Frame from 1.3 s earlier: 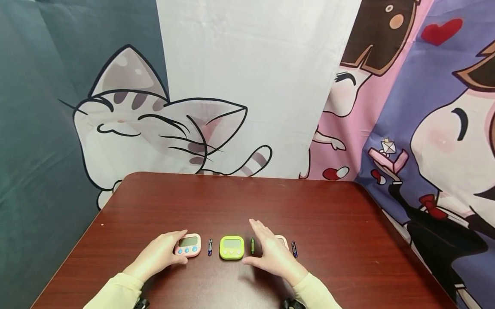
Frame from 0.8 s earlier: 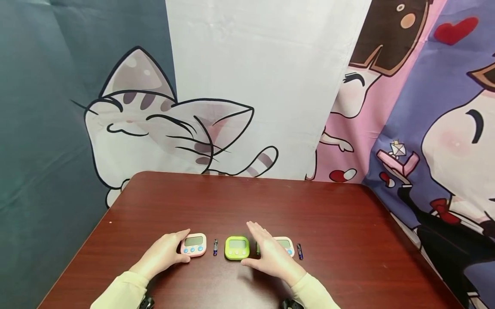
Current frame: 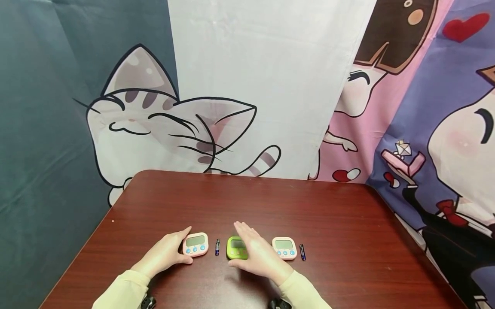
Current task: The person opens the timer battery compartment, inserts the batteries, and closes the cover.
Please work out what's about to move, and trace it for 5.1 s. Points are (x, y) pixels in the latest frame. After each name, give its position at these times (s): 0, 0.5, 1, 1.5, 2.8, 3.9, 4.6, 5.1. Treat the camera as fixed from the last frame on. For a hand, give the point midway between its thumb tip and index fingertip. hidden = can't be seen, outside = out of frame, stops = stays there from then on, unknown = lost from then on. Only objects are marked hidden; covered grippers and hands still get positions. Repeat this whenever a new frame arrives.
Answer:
pink digital timer: (196, 245) (196, 245) (196, 244) (196, 243) (209, 250) (216, 252) (219, 250) (220, 248)
left hand: (190, 247) (191, 247) (193, 247) (194, 246) (208, 254) (214, 256) (216, 253) (213, 242)
right hand: (231, 244) (222, 247) (219, 247) (219, 247) (221, 244) (222, 251) (225, 249) (227, 248)

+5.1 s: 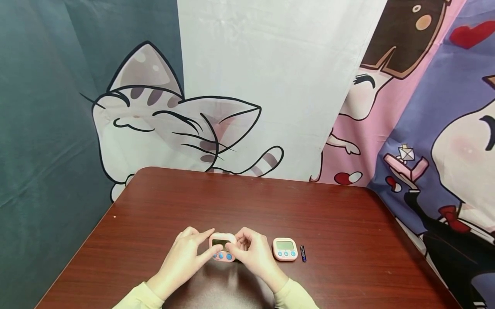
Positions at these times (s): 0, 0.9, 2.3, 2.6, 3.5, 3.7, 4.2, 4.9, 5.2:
pink digital timer: (223, 247) (225, 247) (221, 244) (221, 244) (221, 243) (222, 244) (224, 252) (225, 258) (226, 257)
left hand: (216, 241) (216, 246) (215, 242) (216, 243) (214, 244) (215, 246) (216, 251) (218, 256) (219, 255)
right hand: (229, 247) (228, 253) (218, 258) (218, 260) (217, 262) (220, 258) (227, 245) (230, 259) (231, 259)

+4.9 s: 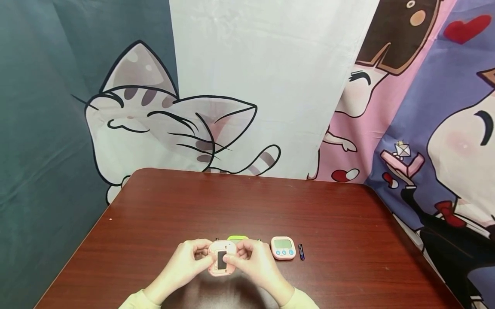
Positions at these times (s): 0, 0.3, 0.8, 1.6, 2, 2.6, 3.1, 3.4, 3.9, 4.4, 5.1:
pink digital timer: (222, 258) (223, 258) (222, 260) (221, 260) (220, 262) (218, 263) (218, 261) (219, 261) (218, 260) (217, 260) (207, 255)
pink battery cover: (233, 258) (234, 258) (233, 260) (233, 260) (232, 261) (231, 263) (232, 261) (232, 261) (233, 260) (232, 263) (231, 282)
left hand: (215, 257) (217, 256) (219, 258) (218, 258) (218, 259) (216, 258) (215, 257) (216, 258) (216, 257) (215, 256) (204, 252)
right hand: (227, 260) (228, 260) (227, 262) (227, 263) (227, 264) (227, 266) (226, 262) (225, 262) (230, 252) (229, 257) (228, 278)

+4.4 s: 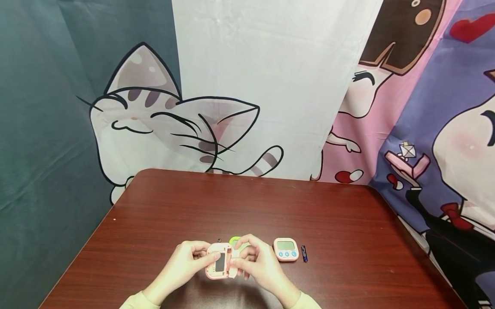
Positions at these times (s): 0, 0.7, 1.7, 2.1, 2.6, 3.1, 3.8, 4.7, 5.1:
pink digital timer: (219, 261) (210, 256) (202, 252) (202, 251) (202, 251) (202, 251) (201, 252) (200, 256) (201, 257)
pink battery cover: (234, 264) (233, 284) (232, 297) stops
left hand: (217, 257) (206, 252) (198, 247) (198, 248) (198, 249) (198, 248) (198, 250) (197, 253) (197, 255)
right hand: (231, 258) (231, 279) (229, 292) (229, 293) (229, 292) (226, 280) (221, 254) (221, 244) (220, 247)

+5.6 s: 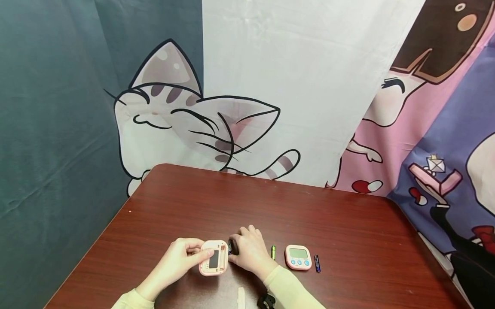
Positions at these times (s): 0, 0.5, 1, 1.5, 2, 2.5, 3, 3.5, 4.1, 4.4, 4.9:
pink digital timer: (213, 257) (217, 258) (217, 258) (217, 257) (217, 258) (217, 259) (220, 262) (221, 264) (222, 267) (223, 269) (224, 273)
dark blue AAA battery: (230, 247) (233, 247) (236, 249) (239, 258) (241, 265) (234, 276) (232, 279) (230, 280) (232, 275) stops
left hand: (211, 255) (214, 253) (214, 254) (214, 255) (214, 253) (215, 256) (217, 258) (219, 259) (220, 263) (221, 266) (223, 269)
right hand: (228, 250) (229, 250) (234, 250) (237, 259) (238, 267) (231, 278) (229, 282) (227, 282) (227, 281) (228, 276) (230, 274)

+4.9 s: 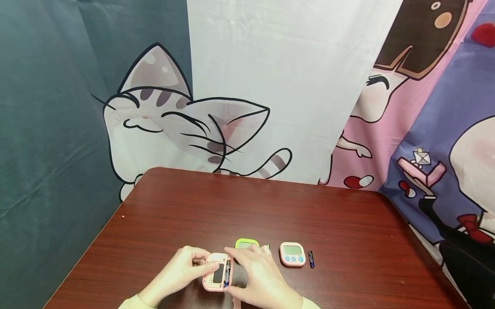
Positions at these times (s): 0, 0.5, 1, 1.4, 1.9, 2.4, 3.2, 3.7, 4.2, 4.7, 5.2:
pink digital timer: (218, 272) (219, 273) (219, 271) (220, 271) (219, 269) (217, 264) (213, 263) stops
pink battery cover: (237, 304) (237, 304) (237, 304) (237, 304) (237, 304) (237, 304) (237, 304) (236, 299) (235, 297) (236, 294) (233, 288)
dark blue AAA battery: (227, 276) (228, 276) (227, 271) (229, 269) (228, 267) (226, 261) (222, 262) stops
left hand: (217, 269) (218, 270) (217, 267) (217, 268) (216, 264) (214, 260) (209, 258) stops
right hand: (224, 272) (224, 276) (222, 274) (223, 273) (221, 269) (227, 262) (233, 293) (234, 305) (233, 303) (231, 302) (229, 284)

